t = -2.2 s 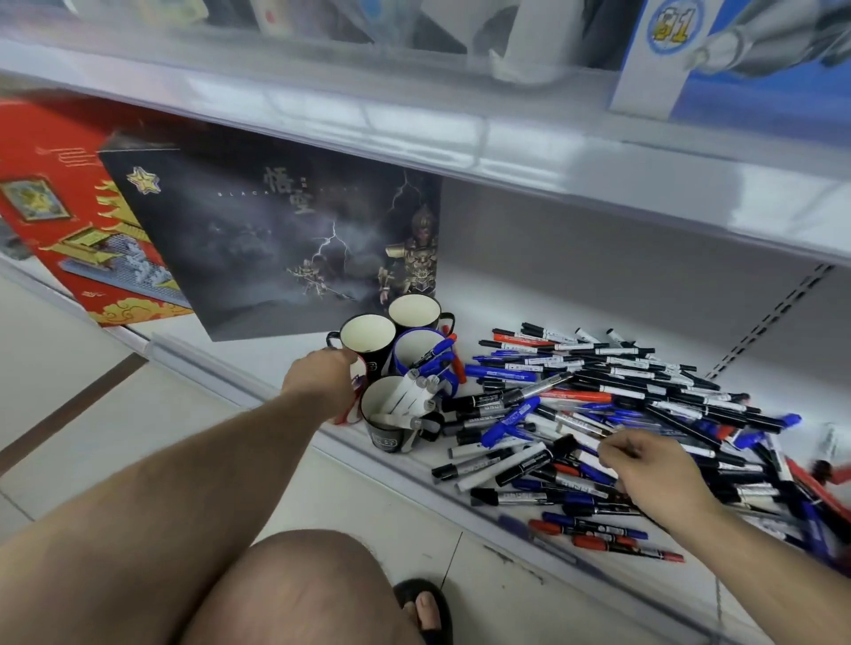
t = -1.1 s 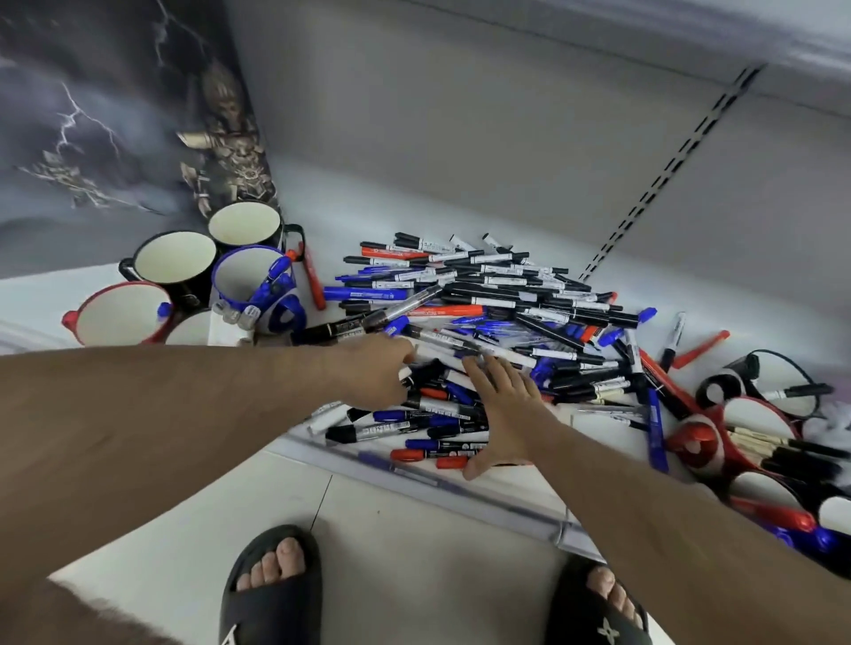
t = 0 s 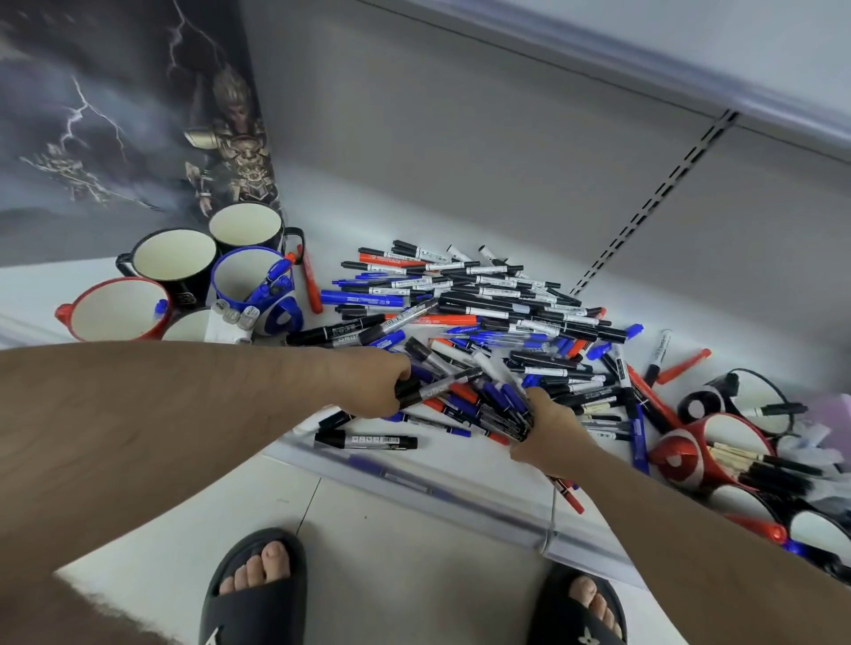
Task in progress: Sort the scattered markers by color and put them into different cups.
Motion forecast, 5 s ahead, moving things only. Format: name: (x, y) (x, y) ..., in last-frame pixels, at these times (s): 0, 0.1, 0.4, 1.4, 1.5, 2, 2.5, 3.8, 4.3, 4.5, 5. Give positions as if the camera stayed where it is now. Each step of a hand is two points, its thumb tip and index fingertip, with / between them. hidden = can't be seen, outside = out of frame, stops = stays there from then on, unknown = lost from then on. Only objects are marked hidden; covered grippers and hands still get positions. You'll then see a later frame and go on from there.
bunch of blue and red markers: (503, 406) (522, 396) (529, 374) (536, 332) (537, 325) (549, 302) (559, 320) (652, 439) (734, 465) (724, 462) (717, 455)
translucent gray pen: hidden hidden hidden hidden hidden (605, 315) (608, 337) outside outside outside hidden
pair of white markers: hidden hidden hidden hidden hidden hidden hidden (714, 434) (797, 467) (784, 465) (783, 462)
left hand: (392, 402)/(405, 378) (396, 399)/(406, 377) (461, 370)/(448, 376) (591, 277)/(659, 311) (598, 268)/(618, 280) (621, 259)/(609, 255) (642, 298)/(645, 305) (721, 486)/(715, 467) (801, 521)/(798, 497) (778, 514)/(793, 494) (769, 505)/(798, 494)
right hand: (515, 451)/(520, 410) (517, 438)/(526, 405) (513, 406)/(519, 384) (546, 417)/(541, 253) (556, 412)/(556, 242) (694, 299)/(584, 344) (668, 292)/(559, 341) outside outside outside (845, 484)/(827, 449)

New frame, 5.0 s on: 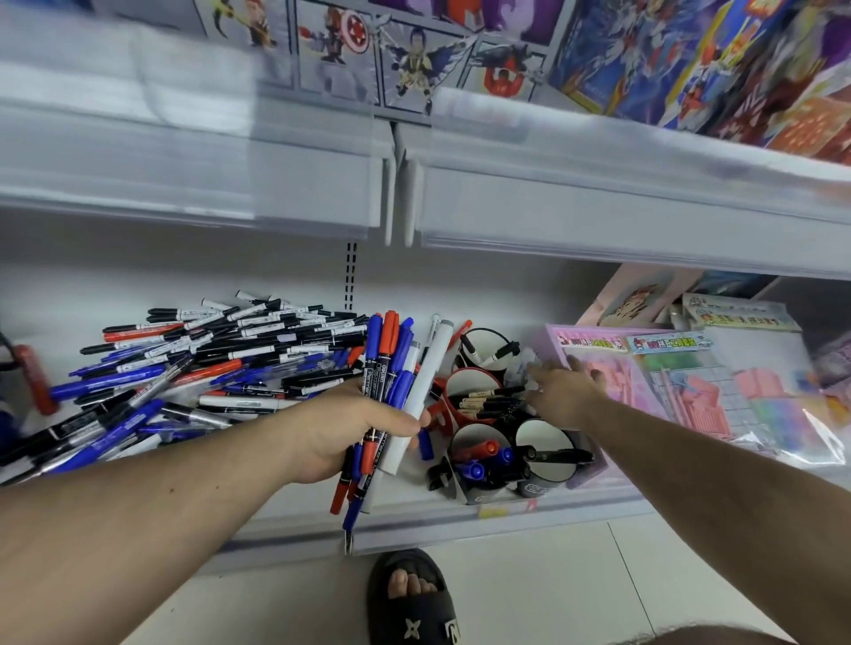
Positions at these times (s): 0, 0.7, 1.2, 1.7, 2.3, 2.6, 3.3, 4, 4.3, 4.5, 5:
bunch of blue and red markers: (376, 410) (245, 423) (196, 417) (111, 420) outside outside outside outside outside outside outside
pair of white markers: (416, 396) (295, 422) (234, 439) (230, 386) (118, 381) (12, 395) outside hidden hidden hidden hidden
left hand: (414, 433)/(431, 416) (287, 469)/(320, 427) (227, 462)/(278, 421) (183, 405)/(185, 394) (9, 415)/(22, 417) outside outside outside outside outside outside
right hand: (534, 391)/(527, 369) (312, 379)/(303, 341) (235, 381)/(231, 344) (267, 325)/(271, 315) (165, 328)/(155, 320) (83, 339)/(71, 332) outside outside outside outside outside

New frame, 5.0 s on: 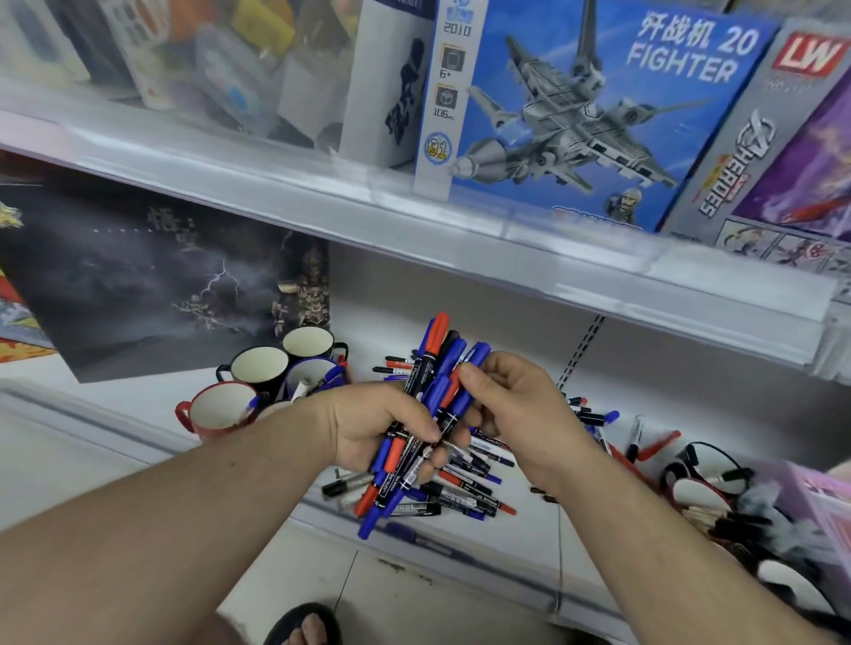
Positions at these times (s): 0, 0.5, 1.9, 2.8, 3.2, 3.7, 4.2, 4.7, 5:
bunch of blue and red markers: (415, 419) (410, 425) (363, 430) (332, 386) (215, 393) (220, 385) (273, 369) (319, 382) (324, 378)
small bunch of blue markers: (445, 406) (458, 419) (464, 421) (511, 417) (369, 378) (320, 381) hidden hidden hidden
blue and red marker pair: hidden hidden hidden hidden hidden hidden (293, 349) (351, 364) (375, 368)
left hand: (435, 447)/(470, 433) (443, 445)/(468, 440) (394, 462)/(396, 448) (351, 404)/(366, 397) (253, 403)/(250, 392) (264, 377)/(252, 377) (315, 366)/(323, 360) (357, 388)/(379, 392) (360, 399)/(390, 390)
right hand: (460, 369)/(454, 382) (486, 382)/(478, 395) (518, 414)/(509, 407) (562, 417)/(556, 412) (409, 364)/(404, 360) (336, 364)/(334, 369) (339, 318)/(330, 328) (373, 326)/(364, 320) (414, 328)/(402, 323)

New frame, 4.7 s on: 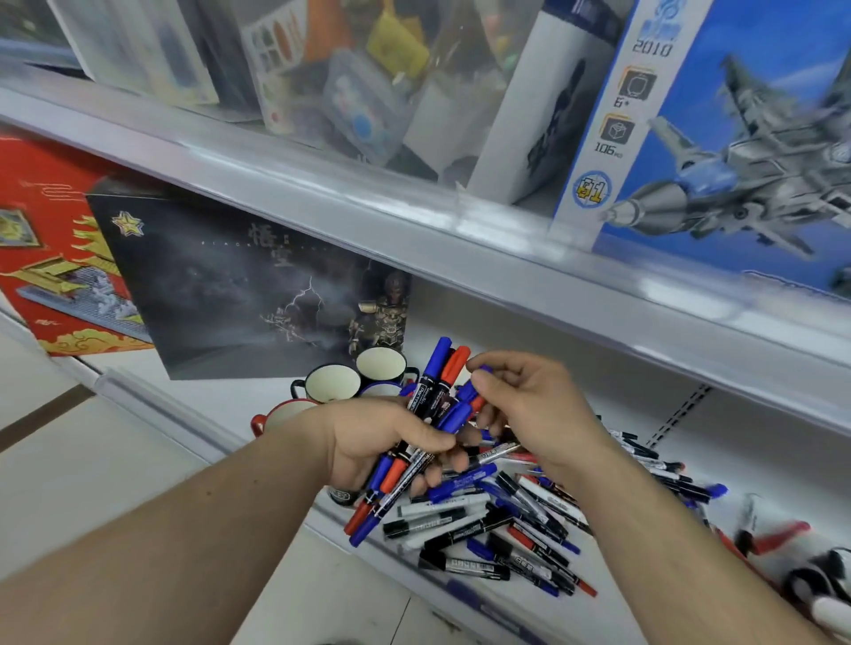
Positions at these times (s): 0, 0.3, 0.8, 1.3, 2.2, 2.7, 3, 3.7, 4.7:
bunch of blue and red markers: (410, 436) (417, 434) (348, 397) (308, 390) (348, 366) (422, 381) (438, 414) (414, 418) (309, 365)
blue and red marker pair: (445, 419) (473, 428) (492, 387) (410, 384) (397, 387) hidden hidden hidden hidden
blue and red marker pair: hidden hidden hidden hidden hidden hidden (452, 414) (464, 435) (395, 390)
blue and red marker pair: hidden hidden hidden hidden hidden hidden (443, 401) (423, 400) (313, 363)
left hand: (452, 451)/(474, 454) (456, 466)/(489, 457) (382, 404)/(397, 385) (335, 399)/(341, 384) (382, 345)/(381, 336) (455, 378)/(458, 379) (485, 423)/(481, 428) (450, 446)/(468, 431) (329, 365)/(341, 363)
right hand: (471, 376)/(462, 370) (518, 383)/(504, 376) (549, 387)/(546, 373) (441, 369)/(438, 378) (429, 377)/(390, 396) (480, 371)/(462, 377) (489, 347)/(493, 330) (508, 417)/(495, 391) (421, 382)/(399, 368)

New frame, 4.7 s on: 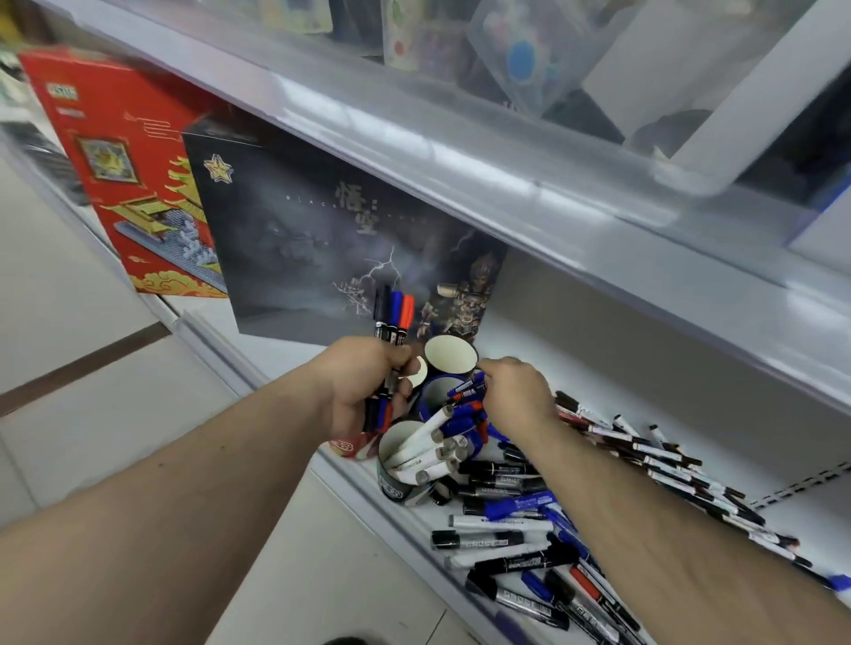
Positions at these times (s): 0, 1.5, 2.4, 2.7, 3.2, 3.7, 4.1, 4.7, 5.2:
bunch of blue and red markers: (387, 352) (508, 453) hidden hidden hidden hidden hidden hidden hidden
blue and red marker pair: (394, 352) (541, 470) (468, 390) (447, 402) (468, 403) (468, 403) (468, 403) hidden hidden
slim black marker: (379, 339) (522, 427) (383, 332) (392, 340) (451, 367) (490, 383) (472, 383) hidden hidden
left hand: (409, 356)/(422, 355) (561, 484)/(572, 486) (392, 350)/(390, 361) (387, 368)/(409, 357) (426, 405)/(459, 390) (452, 412)/(450, 370) (410, 400)/(410, 363) (475, 458)/(481, 444) (588, 511)/(594, 467)
right hand: (500, 387)/(476, 365) (598, 417)/(590, 407) (502, 372)/(496, 377) (475, 402)/(455, 398) (488, 350)/(473, 370) (524, 369)/(517, 356) (490, 379)/(480, 359) (522, 396)/(525, 374) (625, 602)/(641, 553)

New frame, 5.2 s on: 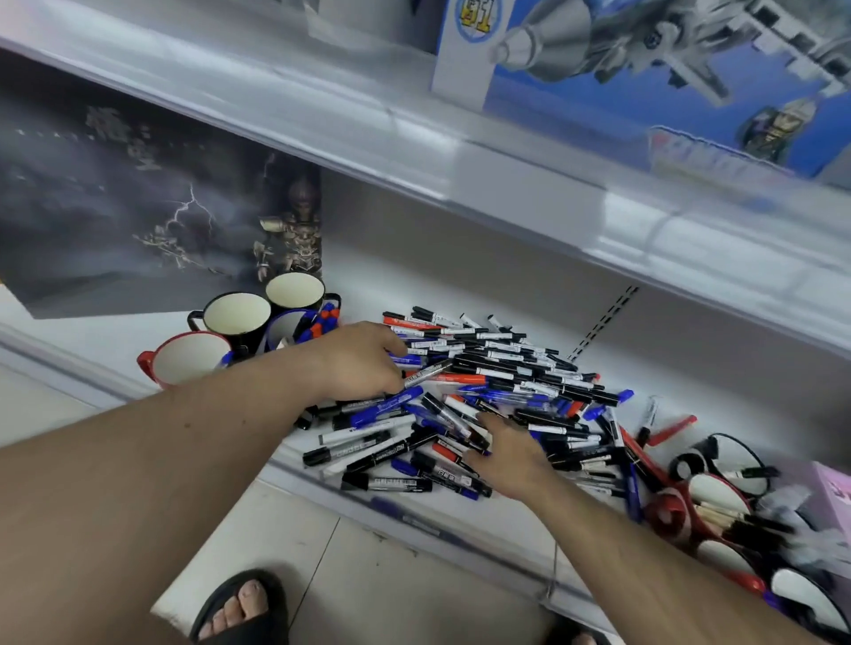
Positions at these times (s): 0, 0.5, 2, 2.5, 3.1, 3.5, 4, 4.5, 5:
bunch of black, white and blue pens: hidden (486, 403) (492, 412) (511, 396) (419, 327) (403, 335) (413, 327) (405, 364) (334, 344)
thick black marker: hidden hidden hidden hidden (443, 337) (428, 338) (440, 329) (422, 392) (429, 337)
left hand: (397, 381)/(408, 348) (431, 385)/(441, 356) (434, 410)/(437, 368) (459, 400)/(429, 360) (473, 347)/(452, 333) (440, 309)/(437, 307) (463, 318)/(459, 296) (449, 382)/(462, 368) (373, 348)/(380, 335)
right hand: (462, 452)/(477, 413) (463, 439)/(499, 362) (490, 454)/(508, 422) (493, 419)/(500, 407) (408, 405)/(425, 355) (477, 340)/(458, 340) (492, 330)/(428, 332) (428, 331)/(429, 333) (476, 321)/(477, 294)

